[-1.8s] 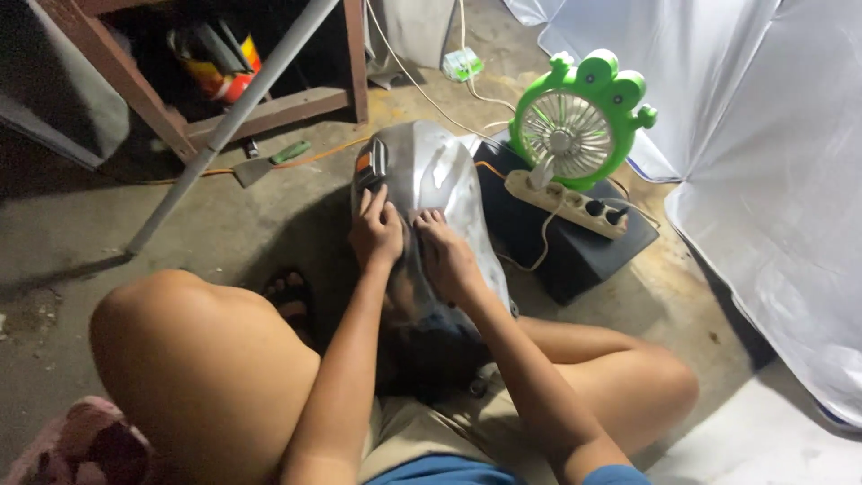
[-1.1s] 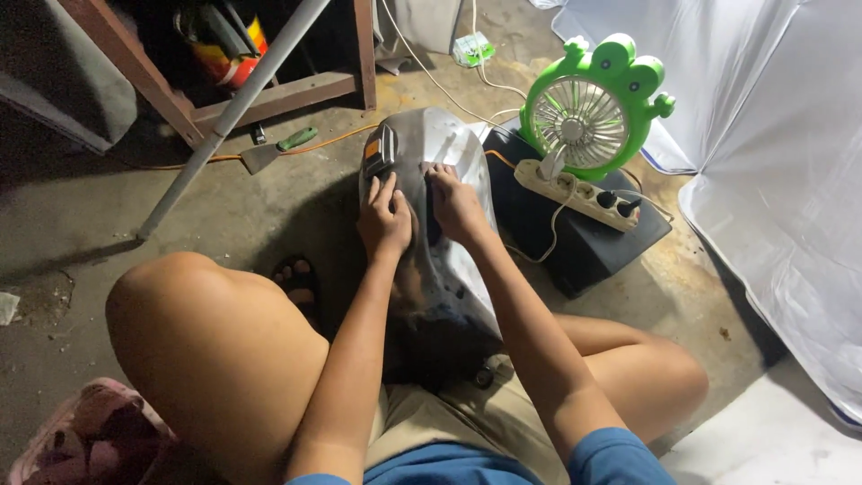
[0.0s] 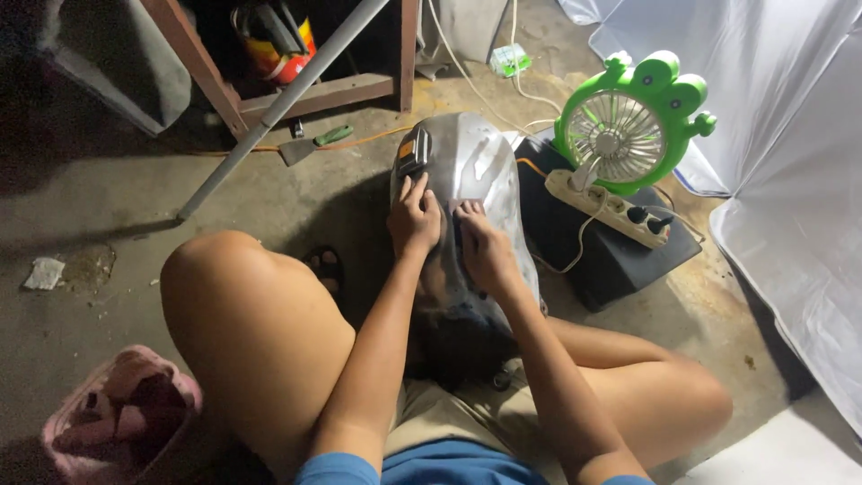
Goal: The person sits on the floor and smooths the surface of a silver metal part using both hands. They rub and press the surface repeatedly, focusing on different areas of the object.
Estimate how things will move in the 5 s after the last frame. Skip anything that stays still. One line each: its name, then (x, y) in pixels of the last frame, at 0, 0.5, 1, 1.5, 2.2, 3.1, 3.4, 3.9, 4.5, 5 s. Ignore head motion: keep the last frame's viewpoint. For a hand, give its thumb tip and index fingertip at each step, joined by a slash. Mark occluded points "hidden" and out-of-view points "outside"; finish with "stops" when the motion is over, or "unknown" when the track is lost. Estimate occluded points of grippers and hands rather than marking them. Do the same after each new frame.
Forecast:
dark sanding block: (463, 229) (465, 236) (464, 232) (462, 225) (467, 207) (464, 199) (462, 217) (464, 208) (462, 212) (462, 225)
right hand: (464, 225)/(455, 204) (467, 234)/(455, 213) (467, 227)/(455, 208) (463, 219)/(453, 200) (468, 200)/(459, 183) (468, 194)/(460, 174) (467, 211)/(456, 192) (466, 204)/(456, 184) (461, 204)/(453, 186) (464, 218)/(452, 201)

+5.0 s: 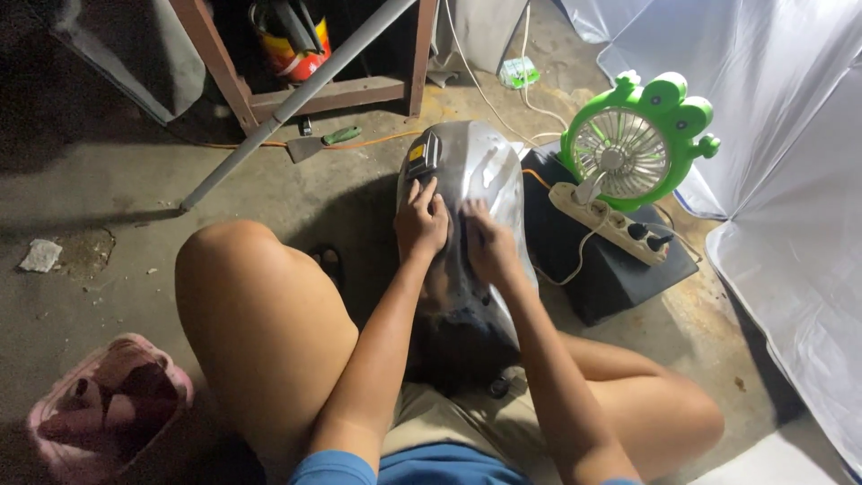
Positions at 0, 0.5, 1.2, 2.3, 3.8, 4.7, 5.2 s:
right hand: (471, 221)/(461, 204) (466, 231)/(455, 212) (473, 207)/(465, 190) (471, 223)/(460, 207) (473, 239)/(460, 220) (464, 241)/(454, 219) (471, 228)/(459, 212)

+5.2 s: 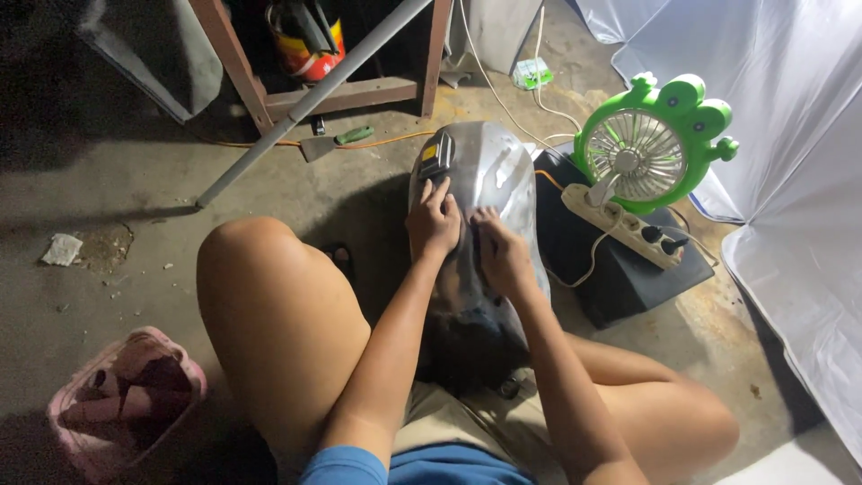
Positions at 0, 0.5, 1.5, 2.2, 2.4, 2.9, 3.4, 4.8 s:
dark sanding block: (480, 234) (480, 226) (478, 215) (478, 249) (481, 207) (482, 211) (480, 212) (483, 223)
right hand: (482, 229)/(470, 213) (485, 219)/(474, 202) (484, 207)/(473, 194) (480, 248)/(470, 227) (487, 199)/(477, 188) (486, 201)/(476, 187) (482, 204)/(474, 191) (483, 212)/(476, 197)

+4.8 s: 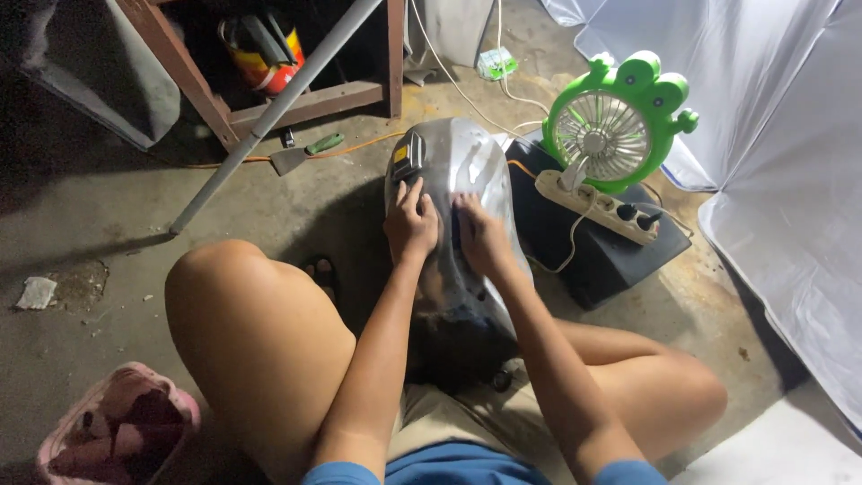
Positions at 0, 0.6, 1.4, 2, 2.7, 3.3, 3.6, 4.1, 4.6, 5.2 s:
dark sanding block: (461, 221) (457, 241) (457, 231) (458, 249) (457, 223) (456, 249) (458, 204) (454, 211) (454, 223) (456, 241)
right hand: (459, 211)/(451, 196) (460, 237)/(448, 219) (458, 225)/(446, 207) (462, 245)/(449, 229) (459, 218)/(450, 200) (456, 248)/(444, 232) (462, 196)/(451, 184) (457, 201)/(449, 187) (456, 215)/(447, 199) (457, 235)/(446, 219)

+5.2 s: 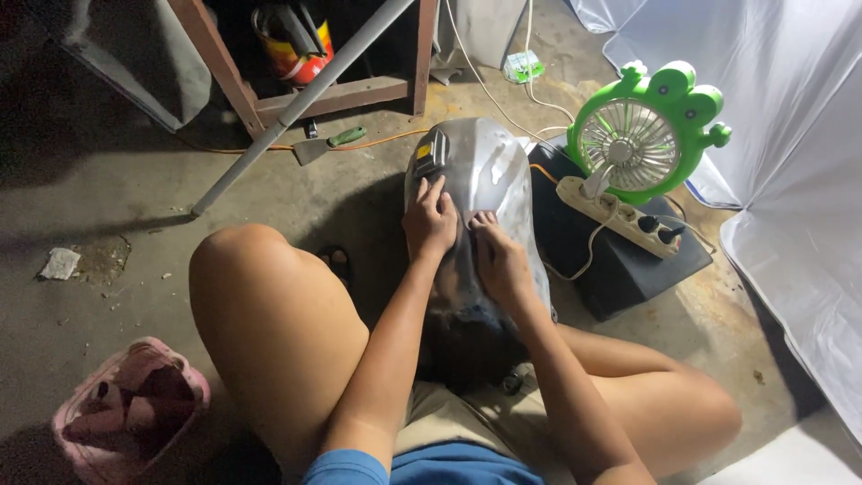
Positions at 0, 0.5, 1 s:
right hand: (477, 233)/(468, 216) (479, 226)/(470, 210) (478, 214)/(470, 197)

